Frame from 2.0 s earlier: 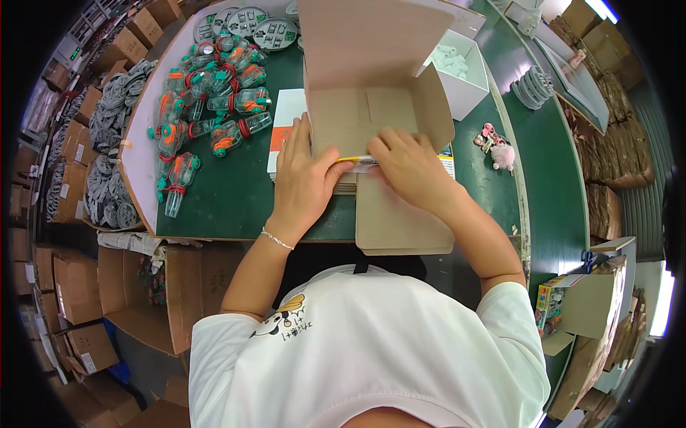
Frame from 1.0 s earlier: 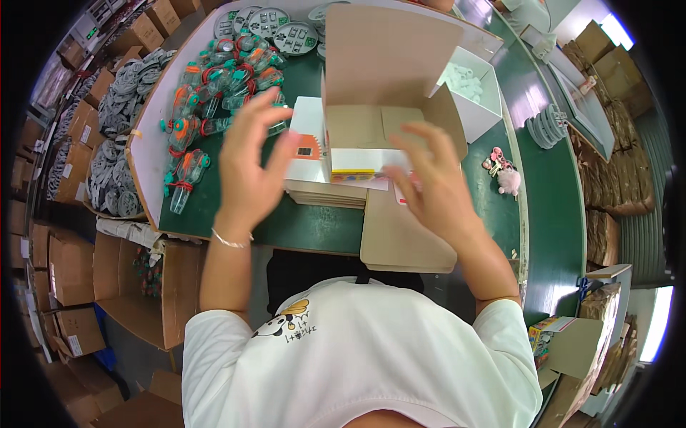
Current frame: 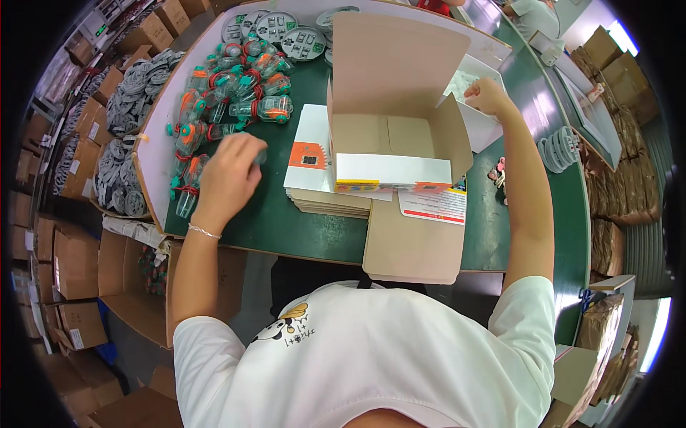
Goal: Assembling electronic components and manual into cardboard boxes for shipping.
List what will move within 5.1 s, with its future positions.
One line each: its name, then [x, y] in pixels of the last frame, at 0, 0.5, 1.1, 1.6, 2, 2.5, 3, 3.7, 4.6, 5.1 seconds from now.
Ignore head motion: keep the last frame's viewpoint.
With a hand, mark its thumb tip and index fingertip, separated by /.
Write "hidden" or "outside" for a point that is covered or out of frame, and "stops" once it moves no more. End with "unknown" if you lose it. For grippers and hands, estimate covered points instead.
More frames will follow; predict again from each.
stack of grey plastic discs: [560, 148] [560, 148] [560, 148] [581, 172] [575, 178] [573, 180] [569, 172] [588, 89] [306, 52] [310, 55]
left hand: [251, 166]/[259, 145] [252, 188]/[257, 170] [284, 178]/[289, 170] [269, 218]/[266, 210] [268, 217]/[261, 206] [270, 216]/[265, 207] [275, 217]/[269, 209] [322, 165]/[276, 82] [298, 42]/[281, 45] [311, 45]/[281, 33]
right hand: [468, 104]/[468, 96] [571, 133]/[572, 126] [525, 97]/[522, 79] [581, 143]/[596, 165] [585, 177]/[573, 184] [577, 176]/[571, 188] [572, 170]/[572, 178] [627, 111]/[604, 78] [573, 188]/[592, 196] [557, 203]/[574, 210]

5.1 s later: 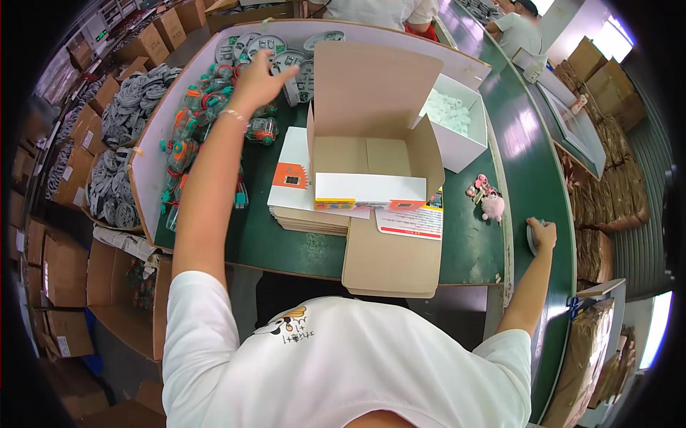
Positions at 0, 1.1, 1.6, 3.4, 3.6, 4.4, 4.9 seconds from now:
printed cardboard box: [372, 150] [372, 150] [372, 150] [372, 150] [372, 130] [374, 151] [528, 176]
printed cardboard box: [378, 220] [378, 220] [378, 220] [378, 220] [378, 220] [378, 220] [369, 197]
clear toy drill with green and orange parts: [239, 190] [239, 190] [239, 190] [229, 167] [391, 140] [391, 159] [520, 209]
stack of grey plastic discs: [295, 77] [311, 84] stops
grey round disc with components: [535, 236] [276, 149] [277, 168] [346, 165] [346, 165] [346, 165] hidden
small white plastic cap: hidden hidden [460, 81] [341, 159] [341, 159] [341, 159] hidden
left hand: [297, 68]/[270, 55] [225, 158]/[248, 139] [216, 160]/[249, 137] [221, 197]/[204, 179] [390, 175]/[396, 159] [347, 209]/[358, 192] [307, 170]/[283, 146]
right hand: [530, 217]/[549, 223] [439, 127]/[442, 122] [464, 89]/[465, 74] [422, 139]/[449, 109] [432, 166]/[430, 157] [416, 180]/[418, 186] [533, 242]/[525, 245]

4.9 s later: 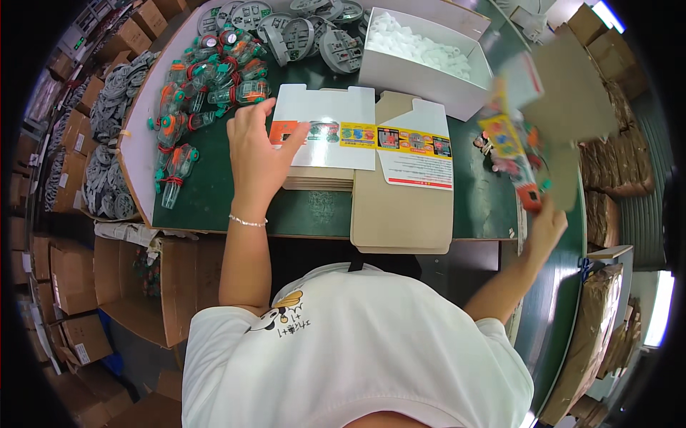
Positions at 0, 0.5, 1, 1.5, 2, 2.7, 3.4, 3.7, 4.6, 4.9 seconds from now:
printed cardboard box: [536, 123] [570, 210] [574, 308] stops
printed cardboard box: [370, 150] [365, 147] [371, 132] [406, 135] [369, 152] [368, 118] [360, 123] [364, 130] [369, 139] [372, 136]
clear toy drill with green and orange parts: [531, 158] [558, 222] [539, 254] stops
left hand: [300, 128]/[272, 107] [298, 136]/[268, 112] [300, 141]/[276, 107] [322, 167]/[327, 154] [309, 191]/[305, 150] [302, 139]/[282, 89] [322, 158]/[322, 96] [318, 133]/[317, 55] [359, 187]/[377, 98] [352, 185]/[382, 84]
right hand: [545, 193]/[537, 196] [562, 240]/[563, 250] [413, 122]/[417, 100] [405, 111]/[413, 88] [410, 121]/[410, 105] [424, 143]/[452, 100] [415, 143]/[418, 92] [413, 123]/[408, 87] [373, 126]/[394, 110] [380, 121]/[398, 102]

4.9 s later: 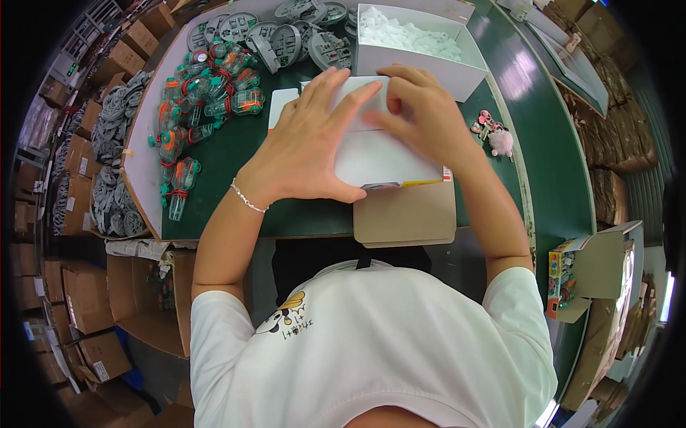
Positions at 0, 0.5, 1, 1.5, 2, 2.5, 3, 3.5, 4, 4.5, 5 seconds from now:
printed cardboard box: [370, 134] [351, 48] [363, 102] [370, 101] stops
grey round disc with components: hidden hidden [261, 53] [261, 53] [261, 53] [264, 52] [250, 34] [290, 76] [325, 110] [361, 96] [331, 115]
small white plastic cap: hidden hidden hidden hidden hidden hidden hidden [404, 48] [343, 108] [374, 96] [333, 112]
left hand: [353, 184]/[373, 81] [383, 147]/[266, 63] [340, 164]/[333, 146] [338, 162]/[327, 156] [286, 91]/[266, 70] [274, 60]/[261, 62] [232, 55]/[232, 54] [277, 137]/[267, 126] [328, 166]/[317, 151] [235, 103]/[232, 94] [220, 120]/[213, 107]
right hand: [376, 118]/[392, 98] [373, 126]/[395, 66] [378, 160]/[377, 153] [389, 160]/[384, 154] [385, 120]/[384, 105] [434, 64]/[438, 61] [422, 64]/[427, 61] [418, 51]/[413, 27] [355, 140]/[342, 95] [348, 129]/[367, 54] [328, 143]/[333, 86]

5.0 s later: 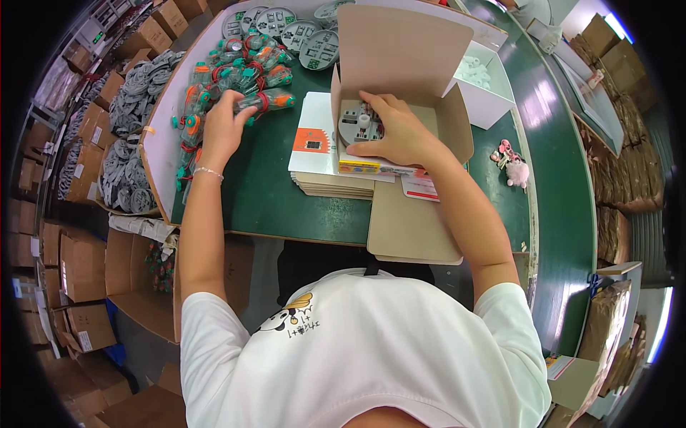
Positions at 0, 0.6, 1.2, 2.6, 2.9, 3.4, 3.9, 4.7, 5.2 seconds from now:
printed cardboard box: [402, 105] [401, 100] [407, 99] [574, 299] stops
printed cardboard box: [393, 189] [393, 189] [393, 189] [381, 148] [381, 148] [399, 133] [405, 148] [400, 154] [398, 153]
clear toy drill with green and orange parts: [260, 104] [444, 110] [565, 244] stops
grey round disc with components: [361, 124] [380, 129] [408, 138] hidden hidden hidden hidden hidden hidden
left hand: [248, 112]/[242, 97] [398, 125]/[422, 103] [429, 162]/[427, 119] [308, 140]/[288, 113] [306, 192]/[308, 137] [347, 154]/[287, 88] [354, 176]/[374, 129] [354, 161]/[369, 107] [349, 167]/[374, 126]
right hand: [355, 150]/[366, 95] [467, 129]/[470, 115] [448, 147]/[450, 154] [437, 143]/[435, 132] [424, 134]/[432, 134] [481, 180]/[492, 160] [452, 179]/[479, 131] [442, 156]/[439, 110] [414, 141]/[427, 128]

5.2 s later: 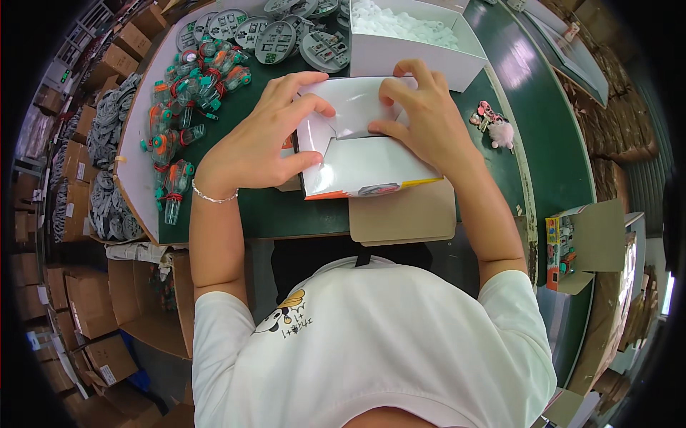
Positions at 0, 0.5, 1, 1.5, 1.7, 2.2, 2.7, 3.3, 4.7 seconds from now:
printed cardboard box: [364, 137] [360, 109] [361, 108] [312, 56] [327, 78] [379, 94] [378, 95] [374, 88] [374, 88]
left hand: [313, 161]/[331, 114] [329, 167]/[323, 61] [350, 150]/[384, 60] [343, 157]/[218, 35] [348, 174]/[300, 95] [341, 156]/[336, 136] [348, 154]/[335, 144] [285, 72]/[278, 54] [299, 58]/[284, 50]
right hand: [381, 121]/[393, 104] [448, 115]/[453, 91] [434, 161]/[435, 122] [398, 202]/[427, 93] [338, 159]/[381, 65] [369, 158]/[360, 145] [408, 146]/[403, 143] [395, 111]/[391, 94] [431, 17]/[433, 10]

